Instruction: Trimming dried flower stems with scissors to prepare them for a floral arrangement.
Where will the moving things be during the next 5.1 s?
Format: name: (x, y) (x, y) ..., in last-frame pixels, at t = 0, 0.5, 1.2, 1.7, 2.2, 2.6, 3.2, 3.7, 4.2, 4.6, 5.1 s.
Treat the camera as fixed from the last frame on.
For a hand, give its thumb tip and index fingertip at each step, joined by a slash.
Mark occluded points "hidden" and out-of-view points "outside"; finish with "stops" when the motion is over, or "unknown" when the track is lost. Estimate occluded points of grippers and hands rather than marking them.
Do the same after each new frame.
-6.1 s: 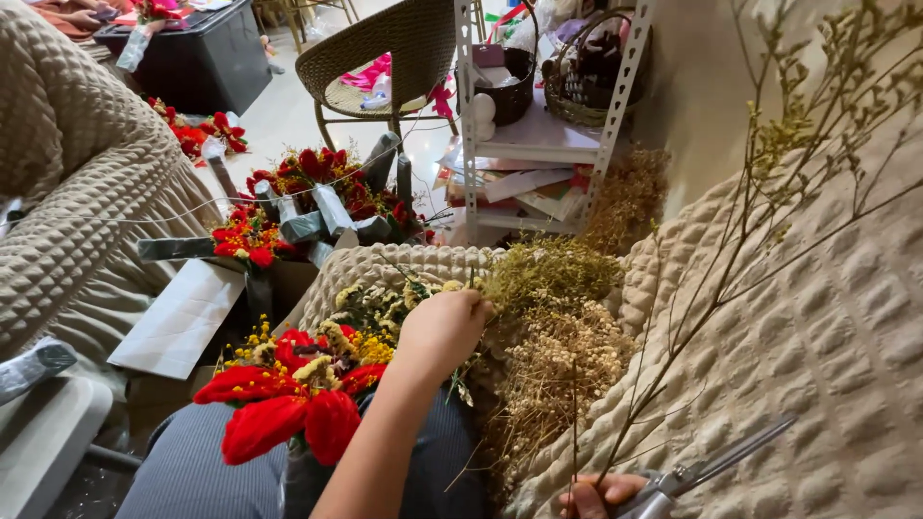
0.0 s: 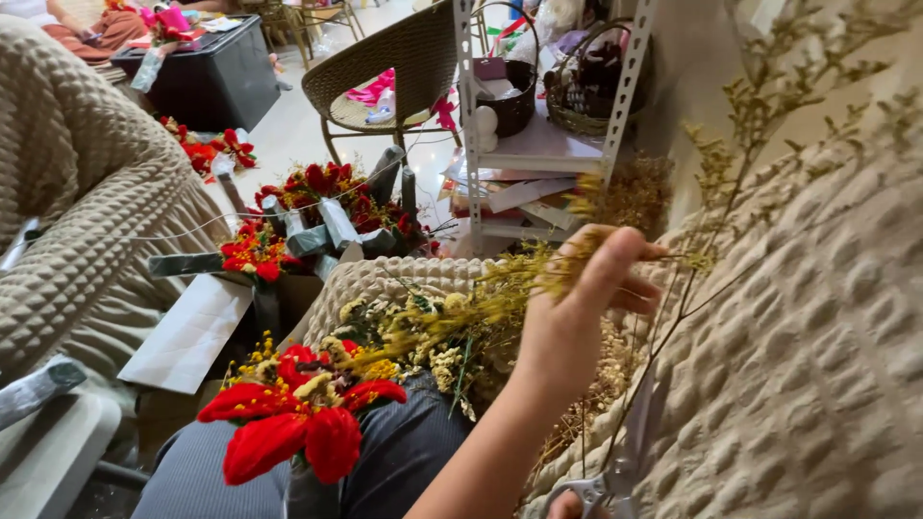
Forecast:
silver scissors: hidden hidden (657, 363) (821, 320) (732, 274) (802, 293) (822, 314) (781, 293) (857, 281) (817, 279) (758, 294)
long branching dried stem: hidden hidden (734, 210) (707, 189) (726, 189) (743, 196) (748, 172) (755, 194) (764, 197) (737, 201) (693, 196)
bunch of yellow-green dried sprigs: (498, 300) (499, 281) (488, 259) (498, 246) (499, 249) (512, 230) (550, 221) (887, 236) outside (921, 167) (654, 180)
left hand: (630, 247)/(651, 257) (617, 239)/(669, 269) (558, 226)/(606, 233) (575, 215)/(613, 232) (572, 215)/(618, 238) (577, 208)/(602, 213) (628, 193)/(654, 198) (640, 268)/(651, 186) (686, 259)/(690, 257) (647, 244)/(654, 245) (669, 247)/(664, 249)

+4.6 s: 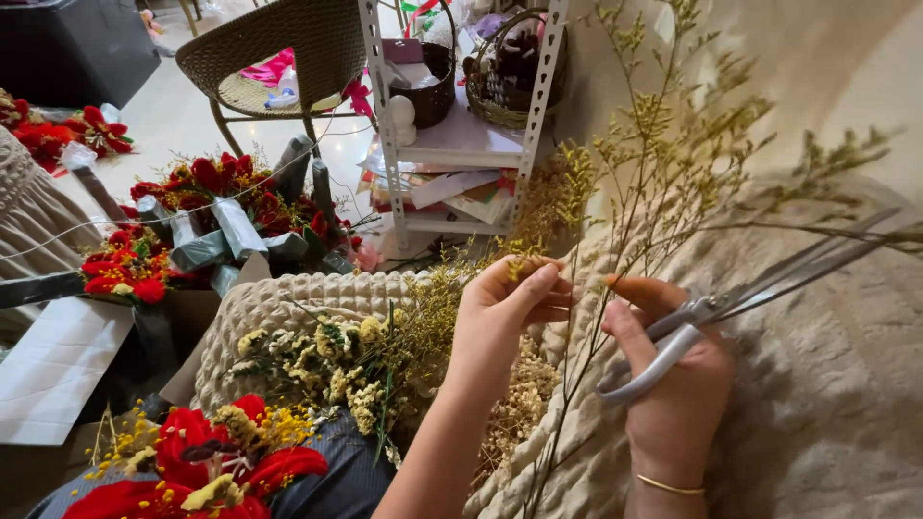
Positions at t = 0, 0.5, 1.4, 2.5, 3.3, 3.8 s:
silver scissors: (702, 310) (654, 317) (587, 321) (547, 387) (526, 367) (513, 381)
long branching dried stem: (635, 231) (596, 223) (626, 237) (593, 224) (589, 225) (585, 225)
bunch of yellow-green dried sprigs: (786, 209) (559, 208) (560, 206) (410, 237) (403, 242) (404, 264)
left hand: (553, 272)/(561, 271) (573, 279)/(570, 277) (561, 280)/(525, 257) (432, 243)/(429, 233) (410, 252)/(412, 240) (434, 223)/(460, 236)
right hand: (609, 303)/(620, 284) (580, 314)/(607, 283) (597, 339)/(596, 304) (570, 429)/(496, 430) (508, 417)/(506, 442) (499, 423)/(499, 431)

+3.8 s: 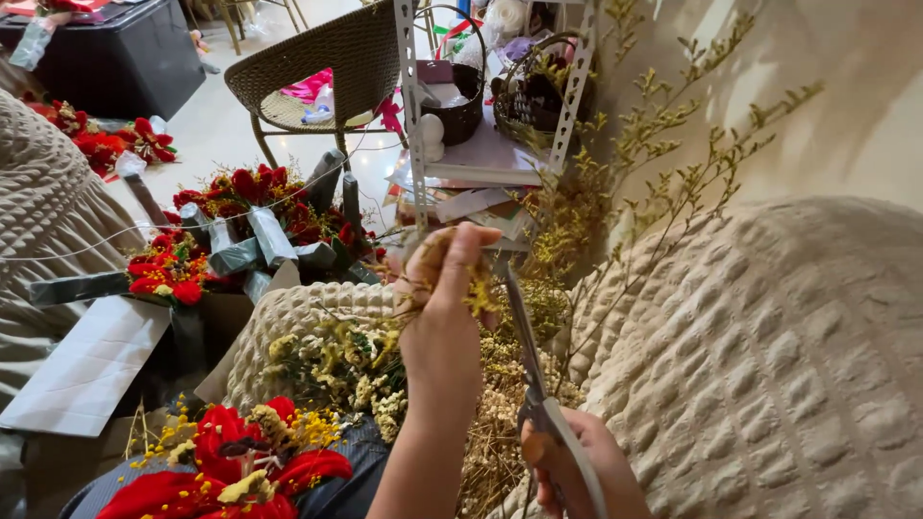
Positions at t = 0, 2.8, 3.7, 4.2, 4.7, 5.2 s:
silver scissors: (537, 396) (569, 391) (494, 382) (556, 371) (548, 375) (578, 368)
long branching dried stem: (613, 245) (552, 236) (484, 299) (506, 303) (529, 289) (511, 274)
bunch of yellow-green dried sprigs: (440, 277) (387, 294) (419, 305) hidden hidden hidden
left hand: (471, 239)/(494, 252) (412, 224)/(458, 250) (439, 308)/(394, 307) (436, 359)/(397, 331) (526, 286)/(533, 288) (524, 284)/(521, 261)
right hand: (522, 439)/(522, 446) (605, 448)/(575, 478) (472, 444)/(490, 435) (542, 431)/(552, 420) (550, 447)/(555, 429) (601, 410)/(563, 415)

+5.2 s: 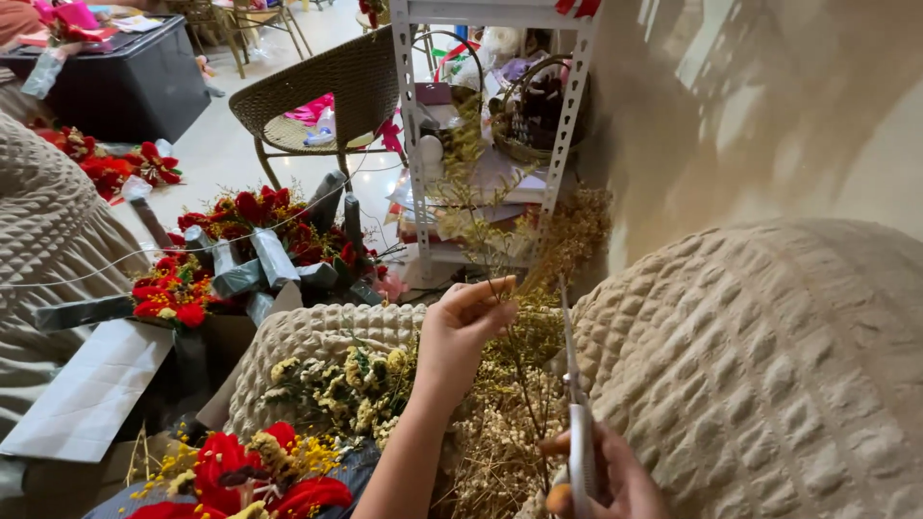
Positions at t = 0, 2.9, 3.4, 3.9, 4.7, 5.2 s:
silver scissors: (574, 389) (536, 431) (548, 427) (563, 423) (575, 412) (568, 410)
long branching dried stem: (505, 296) (488, 270) (490, 269) (494, 267) (485, 286) (483, 284)
small yellow-green dried sprig: hidden (416, 243) (414, 247) (408, 242) (317, 256) (278, 229)
left hand: (517, 307)/(514, 283) (487, 271)/(509, 276) (488, 278)/(513, 274) (489, 272)/(513, 263) (393, 274)/(359, 250) (385, 240)/(370, 239)
right hand: (597, 432)/(559, 438) (530, 491)/(528, 446) unknown

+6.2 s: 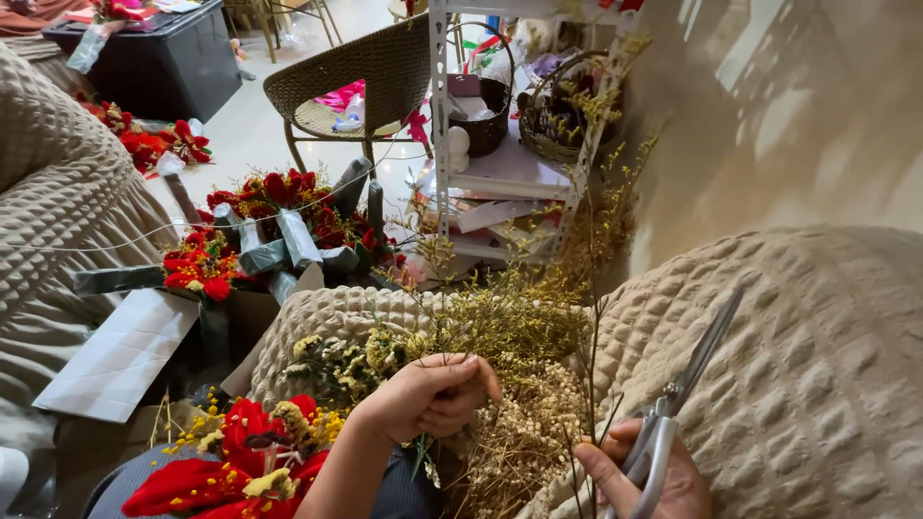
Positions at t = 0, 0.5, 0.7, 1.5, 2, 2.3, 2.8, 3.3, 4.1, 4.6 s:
silver scissors: (669, 399) (667, 399) (664, 399) (554, 410) (554, 412) (551, 407) (602, 394) (516, 299) (522, 320) (528, 327)
long branching dried stem: (596, 281) (592, 281) (591, 276) (515, 288) (515, 288) (514, 257) (521, 254) (535, 237) (543, 267) (552, 267)
small yellow-green dried sprig: (433, 310) (500, 346) (507, 342) hidden hidden hidden hidden hidden hidden hidden
left hand: (477, 361)/(499, 398) (483, 379)/(464, 430) (494, 377)/(442, 393) (514, 116)/(506, 132) (462, 98)/(466, 119) (496, 106)/(494, 103) (504, 134)/(502, 134) (511, 146)/(512, 145) (510, 181)/(506, 181) (514, 181)/(508, 189)
right hand: (581, 446)/(608, 437) (579, 443)/(608, 436) (578, 444)/(607, 436) (518, 447)/(543, 455) (518, 449)/(539, 448) (515, 451)/(537, 435) (581, 449)/(554, 434) (531, 357)/(486, 378) (551, 378)/(501, 395) (552, 379)/(502, 404)

